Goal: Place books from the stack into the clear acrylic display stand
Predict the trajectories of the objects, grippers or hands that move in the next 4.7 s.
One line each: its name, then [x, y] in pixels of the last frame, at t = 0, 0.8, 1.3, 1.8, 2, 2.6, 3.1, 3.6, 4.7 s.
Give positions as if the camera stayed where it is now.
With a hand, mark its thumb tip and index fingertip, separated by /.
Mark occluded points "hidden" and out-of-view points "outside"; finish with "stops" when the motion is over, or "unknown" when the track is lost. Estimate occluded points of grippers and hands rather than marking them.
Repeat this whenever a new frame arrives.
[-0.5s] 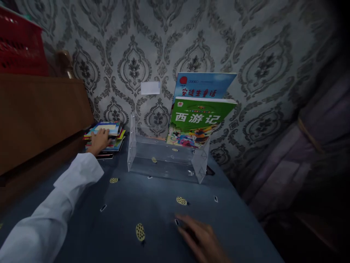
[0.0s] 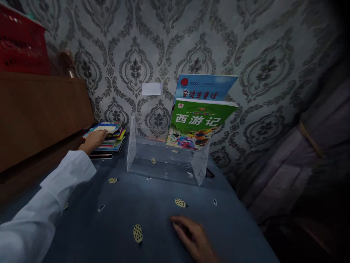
blue paperback book with a cream text panel: [104, 131] [93, 184] [124, 221] [168, 222] [170, 225] [175, 222] [177, 224] [178, 226] [169, 220]
left hand: [106, 135]/[106, 133] [91, 203]/[96, 198] [130, 262]/[141, 242] outside/[185, 251] outside/[185, 250] outside/[184, 251] outside/[186, 255] outside/[185, 255] [160, 192]/[162, 187]
right hand: [173, 223]/[168, 219] [173, 224]/[168, 223] [174, 223]/[167, 219] [194, 211]/[186, 206] [196, 214]/[188, 209] [204, 248]/[194, 239] outside/[197, 252] outside/[198, 252] [182, 214]/[177, 206]

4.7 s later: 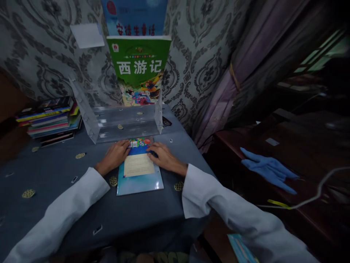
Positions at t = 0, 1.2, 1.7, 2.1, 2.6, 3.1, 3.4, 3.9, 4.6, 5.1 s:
left hand: [129, 148]/[132, 145] [131, 147]/[135, 142] [132, 147]/[141, 141] [138, 145]/[143, 143] [144, 146]/[152, 140] [145, 152]/[156, 150] [145, 187]/[163, 182] [129, 202]/[146, 192] [130, 190]/[134, 174] [131, 186]/[134, 173]
right hand: [147, 155]/[143, 152] [151, 144]/[146, 140] [151, 144]/[145, 140] [154, 142]/[148, 141] [156, 142]/[149, 137] [156, 141]/[149, 135] [156, 141]/[150, 135] [154, 157]/[148, 149] [154, 187]/[148, 163] [154, 179]/[148, 160]

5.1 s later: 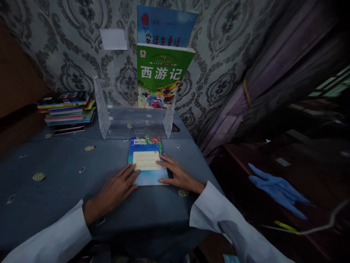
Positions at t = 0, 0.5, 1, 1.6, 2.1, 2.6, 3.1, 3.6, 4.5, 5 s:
left hand: [136, 185]/[140, 172] [134, 147]/[135, 141] [134, 148]/[135, 141] [134, 149]/[134, 144] [133, 149]/[137, 143] [148, 146]/[155, 142] [153, 145]/[160, 142] [152, 160]/[162, 158] [130, 189]/[135, 179] [130, 187]/[134, 179]
right hand: [158, 181]/[154, 162] [153, 148]/[153, 140] [154, 148]/[153, 140] [156, 151]/[154, 143] [161, 173]/[157, 160] [160, 172]/[157, 159] [159, 172]/[156, 159] [158, 172]/[156, 161] [160, 187]/[158, 165] [160, 187]/[157, 167]

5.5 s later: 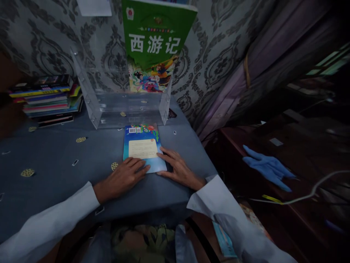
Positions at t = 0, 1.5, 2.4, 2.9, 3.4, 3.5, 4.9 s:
left hand: [143, 175]/[150, 169] [150, 170]/[156, 165] [175, 161]/[174, 152] [269, 231]/[269, 234] [154, 169]/[157, 163] [137, 143]/[140, 139] [106, 130]/[110, 131]
right hand: [158, 174]/[155, 155] [154, 135]/[152, 127] [158, 129]/[155, 125] [160, 126]/[156, 126] [160, 121]/[156, 122] [151, 123]/[148, 124] [105, 206]/[100, 209]

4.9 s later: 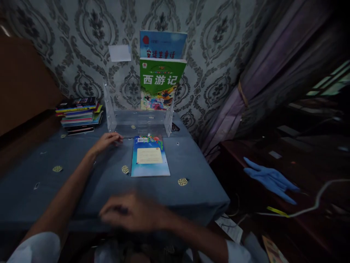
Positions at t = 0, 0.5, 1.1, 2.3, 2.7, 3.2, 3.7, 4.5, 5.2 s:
left hand: [121, 137]/[123, 138] [143, 147]/[144, 141] [159, 141]/[162, 138] [144, 141]/[147, 138] [159, 152]/[162, 146] [164, 170]/[170, 165] [166, 175]/[168, 166] [165, 171]/[167, 167] [141, 156]/[145, 154]
right hand: [118, 193]/[114, 196] [162, 149]/[158, 145] [161, 148]/[157, 144] [162, 147]/[158, 141] [166, 144]/[159, 138] [164, 146]/[160, 138] [163, 147]/[159, 140] [163, 148]/[158, 141] [161, 151]/[157, 146]

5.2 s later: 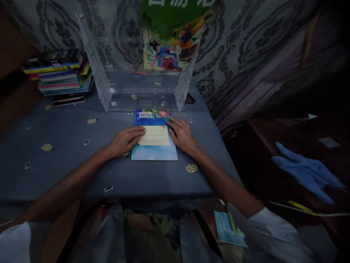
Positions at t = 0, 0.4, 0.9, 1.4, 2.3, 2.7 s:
blue paperback book with a cream text panel: [154, 134] [153, 135] [154, 135] [154, 134] [144, 141] [143, 138]
left hand: [143, 137]/[148, 134] [138, 137]/[146, 133] [139, 138]/[147, 133] [138, 135]/[144, 128] [150, 126]/[154, 121] [154, 134]/[156, 124]
right hand: [168, 130]/[163, 123] [138, 167]/[127, 162] [141, 165]/[128, 160] [152, 149]/[145, 140] [140, 169]/[141, 149] [153, 158]/[147, 151]

